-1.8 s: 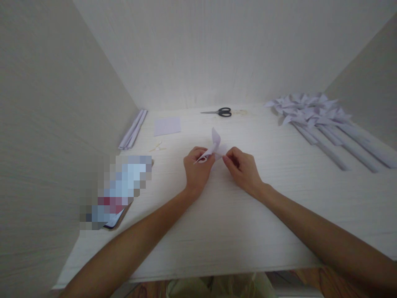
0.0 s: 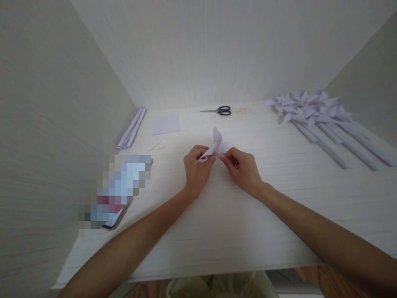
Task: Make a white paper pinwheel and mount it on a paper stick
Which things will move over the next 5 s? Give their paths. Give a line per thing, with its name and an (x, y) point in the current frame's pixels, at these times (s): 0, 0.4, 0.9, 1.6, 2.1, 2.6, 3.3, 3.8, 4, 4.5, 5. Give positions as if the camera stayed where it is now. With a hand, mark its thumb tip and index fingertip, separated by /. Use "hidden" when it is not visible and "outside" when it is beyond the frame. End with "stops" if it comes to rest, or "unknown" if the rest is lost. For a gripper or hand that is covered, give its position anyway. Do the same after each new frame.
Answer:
left hand: (215, 153)/(215, 156) (215, 153)/(215, 156) (216, 153)/(216, 158) (216, 153)/(216, 158) (217, 154)/(216, 158) (217, 153)/(216, 158) (215, 153)/(217, 151) (216, 153)/(218, 151) (215, 153)/(218, 151) (218, 154)/(221, 151) (218, 155)/(222, 151)

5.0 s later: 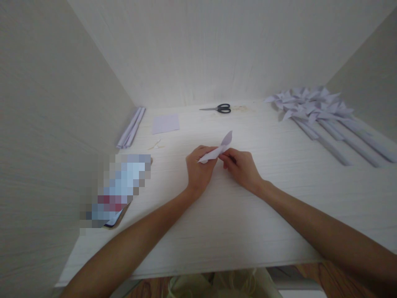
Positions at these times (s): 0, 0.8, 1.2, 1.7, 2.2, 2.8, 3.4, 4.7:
white paper pinwheel head: (220, 149) (217, 146) (220, 148) (217, 146) (220, 151) (216, 148) (220, 151) (213, 144)
right hand: (221, 156)/(223, 164) (219, 153)/(219, 163) (218, 156)/(226, 162) (220, 152)/(219, 162) (218, 156)/(225, 162) (218, 155)/(216, 162) (218, 158)/(227, 162) (220, 157)/(214, 151)

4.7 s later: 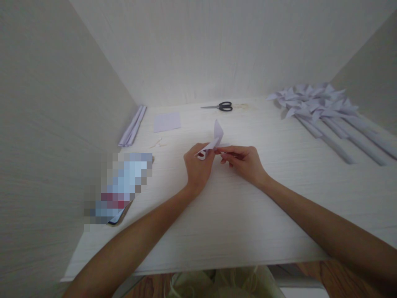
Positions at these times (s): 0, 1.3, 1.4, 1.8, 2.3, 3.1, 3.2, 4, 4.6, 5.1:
white paper pinwheel head: (215, 142) (224, 151) (223, 151) (222, 148) (223, 149) (227, 143) (227, 143) (230, 146) (225, 149) (227, 153)
left hand: (213, 149)/(218, 147) (221, 154)/(224, 147) (220, 153)/(223, 147) (220, 152)/(223, 146) (221, 153)/(224, 147) (222, 148)/(227, 143) (223, 149)/(226, 143) (222, 151)/(227, 143) (224, 155)/(227, 156) (224, 157)/(227, 162)
right hand: (221, 155)/(215, 149) (225, 154)/(225, 166) (223, 152)/(224, 165) (221, 155)/(223, 161) (224, 152)/(224, 165) (227, 147)/(226, 159) (227, 149)/(226, 159) (229, 147)/(225, 154) (233, 147)/(229, 152) (231, 147)/(232, 150)

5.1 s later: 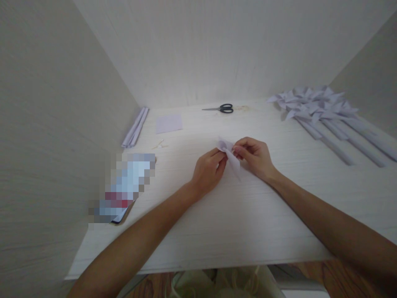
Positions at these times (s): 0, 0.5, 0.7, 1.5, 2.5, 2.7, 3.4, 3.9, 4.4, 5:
white paper pinwheel head: (229, 153) (230, 155) (229, 154) (226, 153) (225, 154) (223, 150) (232, 154) (233, 152) (234, 152) (236, 148)
left hand: (226, 158)/(229, 163) (229, 161)/(230, 167) (229, 160)/(230, 164) (226, 158)/(227, 165) (225, 157)/(226, 165) (223, 153)/(226, 162) (232, 157)/(229, 168) (232, 155)/(231, 166) (233, 153)/(232, 164) (225, 147)/(228, 155)
right hand: (233, 148)/(234, 151) (233, 149)/(235, 154) (232, 149)/(234, 156) (231, 151)/(233, 152) (230, 152)/(228, 156) (231, 150)/(229, 149) (242, 151)/(229, 140) (240, 154)/(231, 139) (241, 153)/(231, 141) (238, 152)/(235, 141)

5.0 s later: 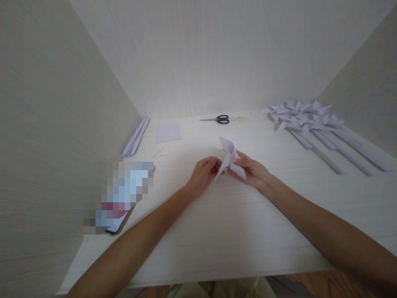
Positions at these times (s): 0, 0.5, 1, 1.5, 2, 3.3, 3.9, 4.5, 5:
white paper pinwheel head: (230, 159) (230, 160) (230, 161) (230, 161) (230, 161) (231, 163) (227, 163) (215, 153) (226, 158)
left hand: (220, 157)/(223, 165) (221, 157)/(223, 165) (226, 162)/(225, 164) (226, 163)/(224, 168) (226, 163)/(224, 169) (228, 167)/(226, 172) (227, 167)/(227, 171) (218, 159)/(216, 162) (224, 165)/(225, 170)
right hand: (232, 162)/(229, 151) (231, 164)/(228, 153) (232, 164)/(228, 153) (234, 164)/(229, 153) (233, 164)/(228, 152) (234, 164)/(225, 154) (235, 157)/(227, 153) (229, 154)/(224, 154) (240, 146)/(228, 158)

